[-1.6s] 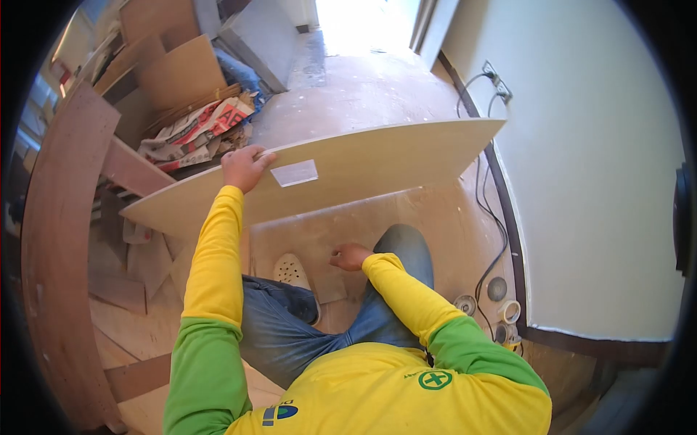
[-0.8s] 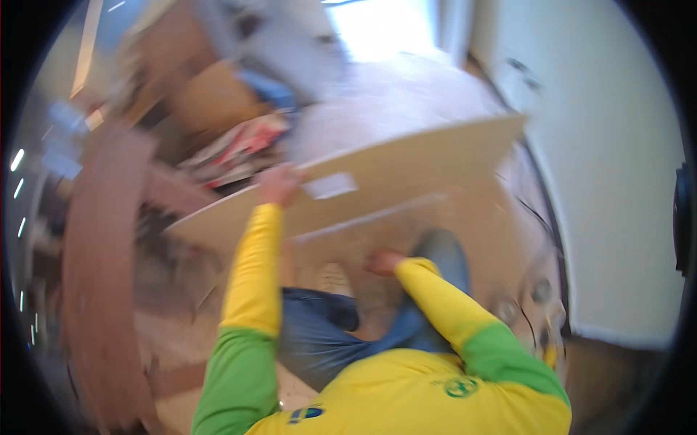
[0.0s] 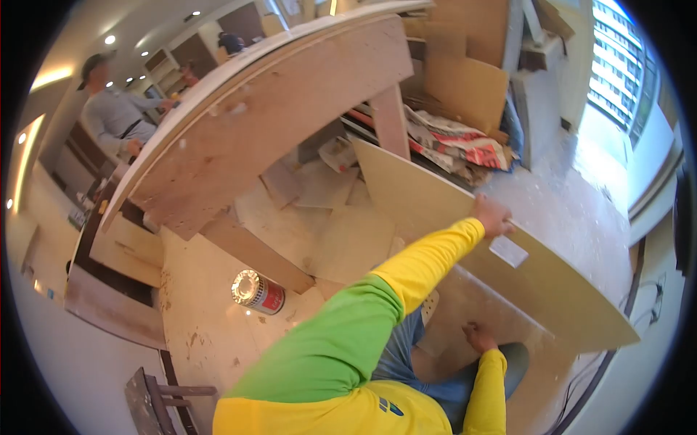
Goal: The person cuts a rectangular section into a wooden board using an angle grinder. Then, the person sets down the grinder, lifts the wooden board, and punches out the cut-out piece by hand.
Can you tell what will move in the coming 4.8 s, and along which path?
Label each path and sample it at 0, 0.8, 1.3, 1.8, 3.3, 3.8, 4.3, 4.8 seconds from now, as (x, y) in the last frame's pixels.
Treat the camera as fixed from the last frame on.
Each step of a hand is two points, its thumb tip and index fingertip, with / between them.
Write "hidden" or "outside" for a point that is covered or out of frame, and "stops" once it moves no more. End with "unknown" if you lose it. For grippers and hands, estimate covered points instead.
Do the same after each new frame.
long wooden board with a rectangular hole: (485, 252) (507, 265) (513, 263) (484, 251) (511, 258) (524, 272) (529, 268) (508, 253)
right hand: (464, 325)/(470, 321) (466, 324)/(469, 322) (442, 324)/(447, 322) (437, 330)/(440, 325) (486, 318)/(496, 317) (485, 315)/(491, 316) (480, 316)/(483, 318) (477, 316)/(481, 318)

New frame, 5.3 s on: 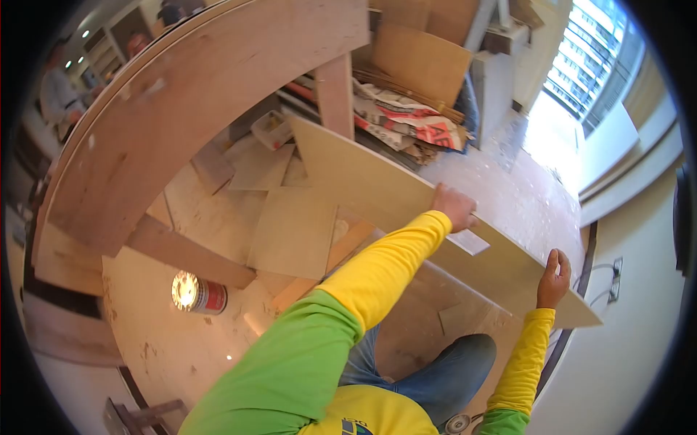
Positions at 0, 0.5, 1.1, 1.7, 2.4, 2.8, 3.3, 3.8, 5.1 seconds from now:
long wooden board with a rectangular hole: (446, 241) (429, 232) (423, 237) (438, 236) (454, 239) (482, 249) (487, 229) (476, 213) (522, 259)
left hand: (475, 219)/(468, 210) (473, 215)/(467, 200) (456, 199)/(449, 183) (471, 218)/(468, 198) (491, 245)/(483, 228) (501, 250)/(490, 235) (501, 246)/(486, 239) (505, 231)/(490, 230) (521, 262)/(502, 257)
right hand: (555, 253)/(555, 250) (535, 245)/(537, 261) (538, 243)/(538, 261) (537, 247)/(537, 264) (539, 247)/(538, 265) (540, 250)/(538, 266) (539, 245)/(540, 258) (538, 238)/(538, 246) (508, 334)/(491, 343)

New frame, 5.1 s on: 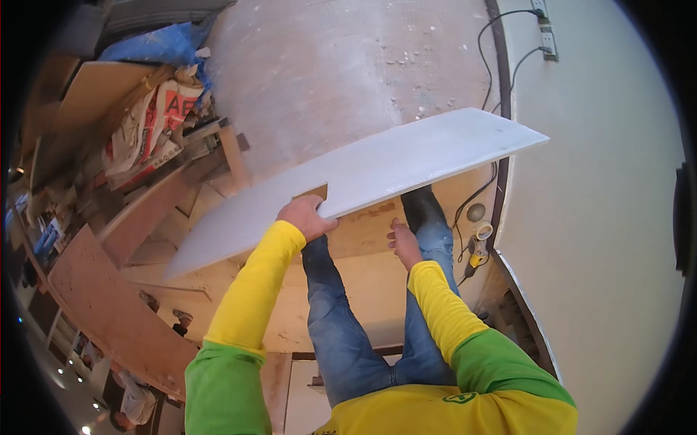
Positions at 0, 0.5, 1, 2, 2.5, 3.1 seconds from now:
long wooden board with a rectangular hole: (343, 183) (415, 171) (419, 126) (432, 111) (420, 128) (429, 112)
left hand: (334, 218)/(320, 205) (370, 238)/(352, 220) (391, 197)/(375, 197) (422, 154)/(405, 165) (417, 127)/(402, 150) (426, 92)/(413, 107)
right hand: (395, 219)/(391, 222) (395, 220)/(388, 222) (401, 208)/(392, 211) (407, 195)/(399, 204) (418, 194)/(408, 205) (426, 186)/(418, 204)

